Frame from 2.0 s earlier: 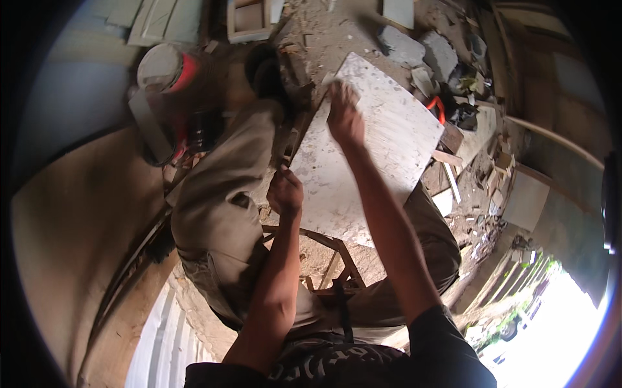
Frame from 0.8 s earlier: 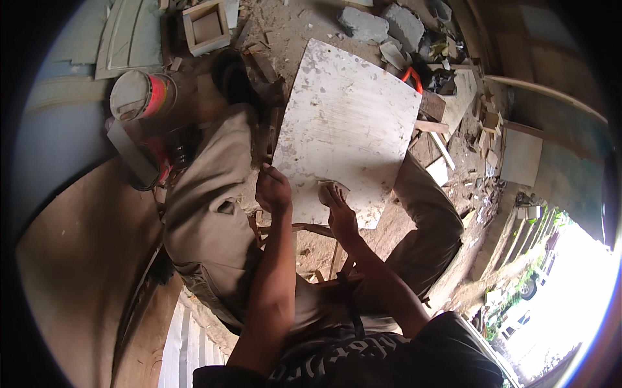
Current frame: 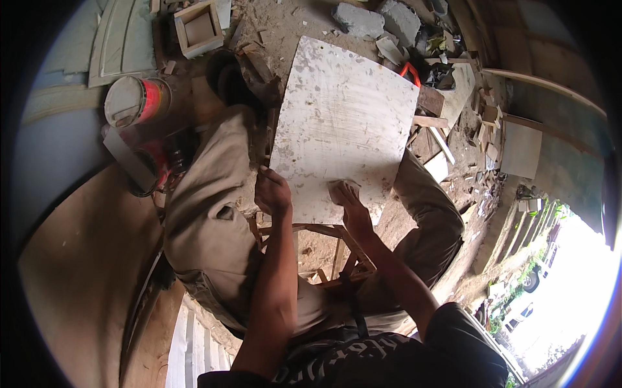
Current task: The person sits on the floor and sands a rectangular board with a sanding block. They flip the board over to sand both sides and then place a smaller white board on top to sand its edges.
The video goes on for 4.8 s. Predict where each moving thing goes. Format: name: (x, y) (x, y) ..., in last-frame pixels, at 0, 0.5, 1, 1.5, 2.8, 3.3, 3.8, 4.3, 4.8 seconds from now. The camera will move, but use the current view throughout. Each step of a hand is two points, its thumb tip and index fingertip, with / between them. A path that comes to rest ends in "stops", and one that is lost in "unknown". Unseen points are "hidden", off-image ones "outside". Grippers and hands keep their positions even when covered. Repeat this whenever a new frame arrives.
rectangular board, white on one side and wood grain on the other: (340, 131) (340, 130) (337, 130) (333, 130) (333, 127) (332, 129) (335, 128) (333, 117) (332, 125)
small folded piece of sandpaper: (343, 191) (344, 58) (354, 179) (359, 108) (361, 153) (381, 135) (395, 90) (379, 142) (338, 41)
left hand: (264, 167)/(269, 174) (262, 168)/(266, 175) (260, 169)/(265, 178) (258, 169)/(259, 176) (312, 167)/(310, 143) (310, 168)/(310, 145) (314, 170)/(314, 147) (322, 176)/(321, 152) (318, 174)/(318, 147)
right hand: (346, 200)/(336, 183) (345, 75)/(332, 63) (359, 188)/(348, 170) (365, 123)/(356, 108) (362, 162)/(356, 145) (382, 152)/(376, 135) (396, 106)/(391, 90) (382, 164)/(375, 146) (344, 64)/(329, 49)

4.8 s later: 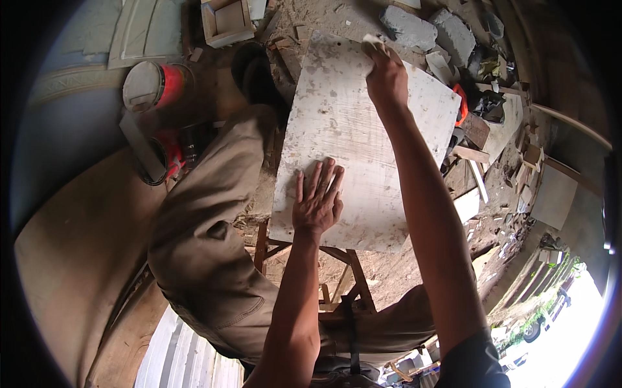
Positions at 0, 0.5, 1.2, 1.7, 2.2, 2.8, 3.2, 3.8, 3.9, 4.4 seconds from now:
small folded piece of sandpaper: (377, 48) (376, 199) (362, 218) (380, 147) (392, 96) (364, 205) (383, 68) (362, 125) (362, 72) (358, 188)
right hand: (381, 75)/(365, 56) (375, 214)/(369, 189) (359, 230)/(354, 207) (377, 170)/(370, 145) (388, 118)/(377, 97) (365, 215)/(358, 197) (378, 91)/(367, 68) (364, 150)/(350, 124) (366, 94)/(350, 71) (355, 201)/(352, 180)

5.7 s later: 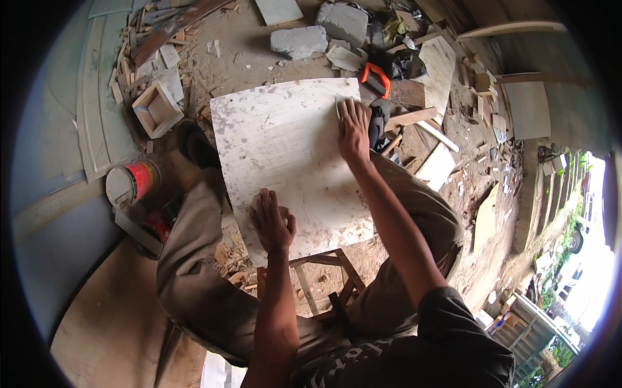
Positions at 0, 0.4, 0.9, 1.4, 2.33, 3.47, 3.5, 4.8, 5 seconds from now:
rectangular board, white on one side and wood grain on the other: (294, 163) (296, 164) (286, 156) (365, 142) (329, 256) (331, 254) (333, 254) (325, 240) (320, 219)
small folded piece of sandpaper: (350, 107) (311, 209) (384, 212) (494, 214) (425, 241) hidden hidden (371, 206) (347, 175)
left hand: (285, 213)/(270, 192) (280, 207)/(269, 189) (224, 213)/(222, 222) (250, 198)/(258, 189) (270, 205)/(316, 130) (290, 267)/(258, 230) (291, 265)/(259, 226) (280, 248)/(249, 221) (275, 233)/(235, 207)
right hand: (338, 122)/(339, 105) (312, 220)/(308, 204) (357, 191)/(356, 194) (473, 212)/(477, 201) (400, 254)/(424, 235) (417, 227)/(431, 199) (423, 225)/(434, 200) (350, 226)/(347, 222) (344, 188)/(341, 174)

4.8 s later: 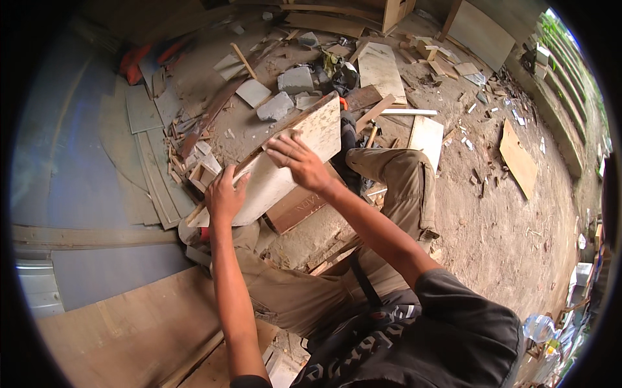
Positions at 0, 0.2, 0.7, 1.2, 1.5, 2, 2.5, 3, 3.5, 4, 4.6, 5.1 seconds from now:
rectangular board, white on one side and wood grain on the other: (274, 170) (269, 162) (290, 177) (283, 226) (269, 212) (271, 211) (259, 209) (265, 187) (271, 183) (270, 177) (272, 187) (279, 181)
small folded piece of sandpaper: (284, 142) (321, 162) (373, 172) (355, 183) (342, 199) (329, 190) (255, 218) (296, 157) (247, 123) (279, 120) (267, 172) (334, 209)
left hand: (248, 174)/(235, 168) (242, 165)/(229, 164) (236, 157)/(228, 171) (233, 234)/(225, 225) (215, 206)/(215, 197) (215, 217)/(217, 206) (216, 216)/(218, 203) (247, 216)/(234, 185) (258, 214)/(244, 183) (257, 215)/(247, 184) (252, 210)/(239, 180) (254, 194)/(240, 174)
right hand: (288, 161)/(269, 149) (323, 171)/(318, 164) (371, 170)/(365, 162) (353, 185)/(351, 178) (338, 202)/(334, 197) (309, 207)/(301, 199) (270, 225)/(258, 219) (293, 165)/(289, 156) (242, 139)/(236, 124) (274, 128)/(272, 119) (281, 183)/(273, 168) (321, 215)/(320, 205)

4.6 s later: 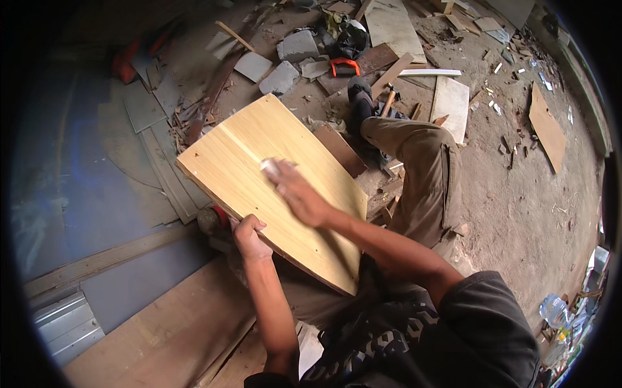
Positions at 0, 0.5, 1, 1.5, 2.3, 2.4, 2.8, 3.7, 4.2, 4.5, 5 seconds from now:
rectangular board, white on one side and wood grain on the other: (280, 189) (287, 184) (277, 181) (278, 188) (282, 184) (284, 182) (286, 184) (227, 218) (259, 240) (253, 237) (252, 265)
small folded piece of sandpaper: (274, 170) (354, 199) (303, 168) (356, 187) (297, 248) (331, 212) (350, 180) (389, 111) (341, 150) (252, 257) (311, 232)
left hand: (260, 222)/(243, 185) (259, 208)/(242, 181) (251, 207)/(235, 182) (246, 205)/(232, 188) (243, 186)/(229, 170) (240, 187)/(226, 171) (240, 187)/(228, 175) (212, 323)/(187, 303) (258, 305)/(223, 283) (255, 313)/(224, 290) (254, 326)/(239, 308)
right hand: (290, 182)/(280, 163) (340, 208)/(339, 193) (325, 176)/(320, 165) (346, 193)/(343, 187) (314, 255)/(303, 240) (320, 241)/(312, 227) (364, 205)/(367, 200) (349, 145)/(352, 132) (326, 140)/(322, 127) (272, 259)/(252, 244) (328, 242)/(317, 231)

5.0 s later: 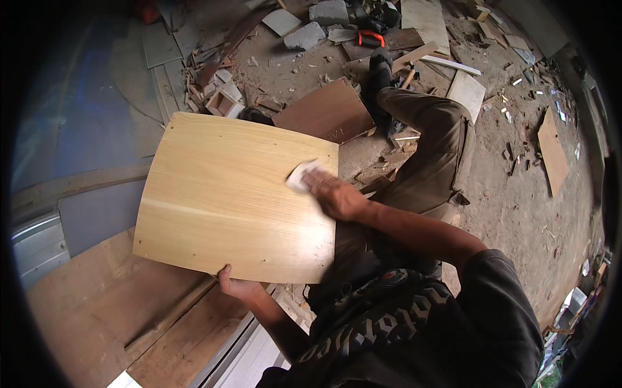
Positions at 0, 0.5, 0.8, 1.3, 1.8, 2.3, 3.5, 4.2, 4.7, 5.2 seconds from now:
rectangular board, white on one side and wood grain on the other: (238, 199) (243, 197) (240, 197) (234, 153) (310, 105) (344, 114) (326, 79) (303, 114) (309, 120) (320, 121)
small folded piece of sandpaper: (305, 176) (361, 144) (469, 65) (494, 154) stops
left hand: (227, 266)/(215, 246) (227, 262)/(217, 239) (224, 262)/(217, 239) (206, 222)/(200, 196) (255, 159)/(230, 144) (333, 167)/(324, 149) (302, 139)/(302, 135) (283, 157)/(279, 161) (296, 162)/(291, 165) (290, 157)/(289, 171)
right hand: (321, 187)/(312, 174) (349, 156)/(349, 150) (380, 114)/(373, 109) (353, 123)/(327, 130) (368, 114)/(361, 113) (377, 121)/(377, 127) (380, 117)/(379, 110) (349, 150)/(357, 154) (371, 125)/(391, 125) (380, 117)/(395, 123)

